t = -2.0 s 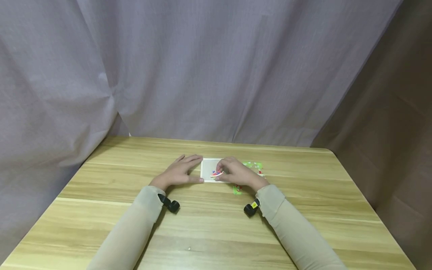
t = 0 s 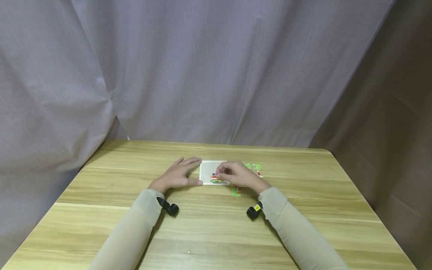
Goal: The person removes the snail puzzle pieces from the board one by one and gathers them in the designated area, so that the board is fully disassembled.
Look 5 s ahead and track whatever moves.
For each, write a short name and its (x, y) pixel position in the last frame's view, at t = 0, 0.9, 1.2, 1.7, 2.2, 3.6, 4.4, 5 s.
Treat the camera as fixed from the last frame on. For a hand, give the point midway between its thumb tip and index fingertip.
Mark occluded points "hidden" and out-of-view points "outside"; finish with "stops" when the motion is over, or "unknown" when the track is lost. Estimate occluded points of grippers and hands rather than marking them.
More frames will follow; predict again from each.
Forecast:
puzzle edge piece with red and white stripe: (216, 178) (242, 182) (250, 188) stops
right hand: (224, 175) (251, 181) (258, 184) (257, 186) (257, 186) (258, 187) (258, 186) (255, 181)

